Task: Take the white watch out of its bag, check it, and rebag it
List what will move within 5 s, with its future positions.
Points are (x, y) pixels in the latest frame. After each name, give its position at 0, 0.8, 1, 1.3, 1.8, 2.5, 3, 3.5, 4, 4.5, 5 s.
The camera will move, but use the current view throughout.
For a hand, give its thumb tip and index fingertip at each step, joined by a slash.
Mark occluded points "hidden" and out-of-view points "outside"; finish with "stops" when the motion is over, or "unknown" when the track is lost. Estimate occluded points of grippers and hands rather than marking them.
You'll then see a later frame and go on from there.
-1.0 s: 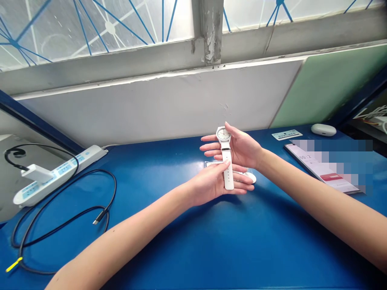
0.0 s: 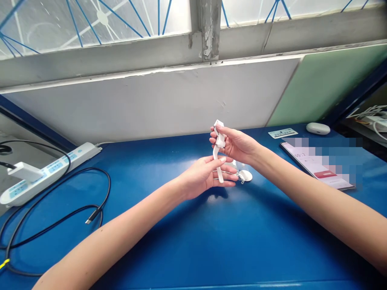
white wristwatch: (219, 143) (230, 131) (233, 129) (220, 137) (217, 146) (225, 150) (220, 149) (219, 149) (219, 152) (234, 171) (237, 170)
left hand: (229, 157)/(233, 162) (219, 146)/(233, 152) (228, 156)/(235, 160) (221, 149)/(229, 149) (233, 158)/(239, 164) (239, 164)/(244, 174) (226, 158)/(237, 167) (225, 160)/(233, 165) (211, 158)/(217, 155) (219, 171)/(226, 164) (228, 180)/(227, 160)
right hand: (215, 126)/(212, 128) (224, 121)/(219, 116) (240, 109)/(225, 112) (217, 122)/(216, 124) (211, 128)/(207, 137) (217, 125)/(201, 135) (219, 121)/(201, 133) (216, 124)/(201, 134) (227, 156)/(218, 145) (239, 181)/(226, 165) (248, 174)/(237, 168)

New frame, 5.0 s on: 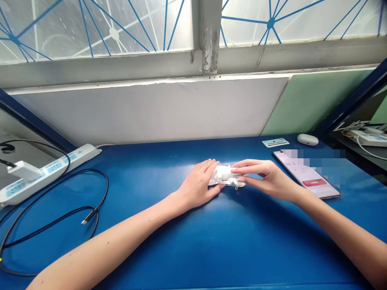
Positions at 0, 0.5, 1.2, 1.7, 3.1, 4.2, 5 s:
white wristwatch: (231, 176) (243, 170) (239, 173) (234, 174) (227, 171) hidden hidden
right hand: (241, 180)/(231, 174) (251, 177)/(243, 173) (245, 179)/(238, 174) (241, 178)/(234, 174) (238, 190)/(226, 165) (241, 173)/(234, 165) (233, 187)/(226, 175)

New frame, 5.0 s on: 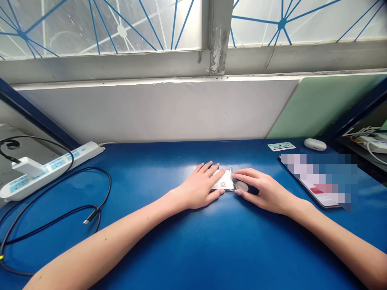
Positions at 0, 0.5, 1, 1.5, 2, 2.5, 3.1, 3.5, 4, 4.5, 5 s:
white wristwatch: hidden hidden hidden hidden hidden hidden (243, 176) (235, 182) (234, 184) (231, 182) (230, 182)
clear plastic bag with white label: (224, 180) (224, 180) (224, 181) (225, 181) (224, 181) (229, 181) (243, 181) (235, 186) (235, 187) (232, 185) (232, 185)
left hand: (224, 192)/(226, 172) (224, 192)/(225, 171) (225, 192)/(225, 171) (225, 191)/(224, 170) (226, 191)/(225, 170) (225, 190)/(232, 175) (225, 193)/(229, 168) (228, 209)/(228, 162) (228, 207)/(227, 170) (228, 202)/(225, 169) (227, 200)/(225, 169)
right hand: (239, 191)/(231, 178) (240, 190)/(229, 178) (236, 194)/(224, 175) (231, 204)/(225, 176) (233, 188)/(223, 180) (239, 179)/(229, 172) (253, 161)/(246, 163) (241, 167)/(235, 164) (240, 175)/(233, 169) (238, 190)/(230, 167) (237, 190)/(230, 168)

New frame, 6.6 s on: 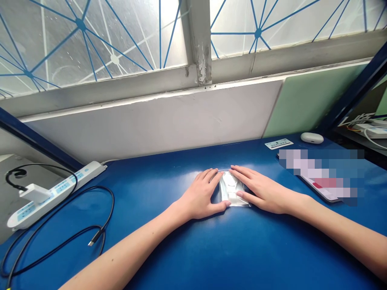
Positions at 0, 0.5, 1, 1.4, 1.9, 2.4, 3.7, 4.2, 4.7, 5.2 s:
right hand: (239, 194)/(228, 171) (239, 194)/(229, 172) (238, 194)/(229, 171) (239, 194)/(229, 170) (246, 207)/(233, 170) (244, 200)/(232, 169) stops

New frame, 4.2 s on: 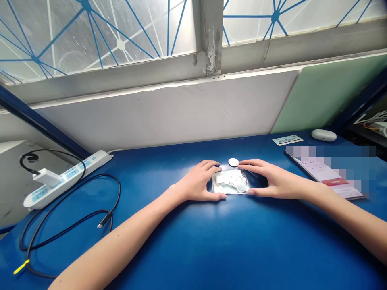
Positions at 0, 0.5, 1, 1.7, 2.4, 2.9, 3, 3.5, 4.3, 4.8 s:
left hand: (226, 201)/(225, 171) (225, 200)/(225, 170) (225, 199)/(224, 171) (226, 201)/(222, 170) (225, 192)/(222, 174) (223, 192)/(222, 155) (222, 193)/(221, 153) (224, 199)/(226, 171) stops
right hand: (250, 193)/(237, 167) (249, 193)/(236, 167) (249, 193)/(237, 166) (251, 192)/(240, 166) (253, 191)/(239, 168) (249, 170)/(244, 165) (248, 170)/(242, 165) (252, 186)/(241, 167) (255, 197)/(240, 164) (254, 197)/(240, 164)

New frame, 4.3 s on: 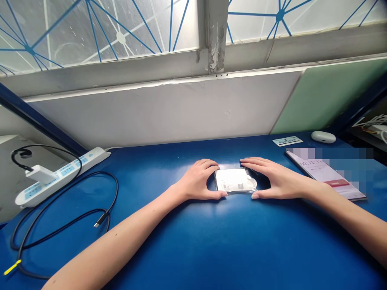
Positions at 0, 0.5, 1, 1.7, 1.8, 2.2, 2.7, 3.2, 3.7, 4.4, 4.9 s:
left hand: (227, 199)/(224, 171) (226, 196)/(224, 171) (227, 199)/(226, 169) (226, 196)/(226, 171) (226, 196)/(226, 172) (225, 194)/(225, 172) (220, 191)/(222, 170) (225, 189)/(224, 167) (225, 186)/(222, 168) (227, 192)/(224, 172) (226, 191)/(226, 171)
right hand: (255, 198)/(240, 163) (254, 197)/(240, 164) (249, 187)/(241, 164) (246, 176)/(239, 168) (247, 175)/(238, 166) (254, 169)/(242, 154) (250, 173)/(243, 174) (246, 178)/(239, 176) (245, 179)/(237, 174) (244, 182)/(239, 182) (244, 182)/(239, 181)

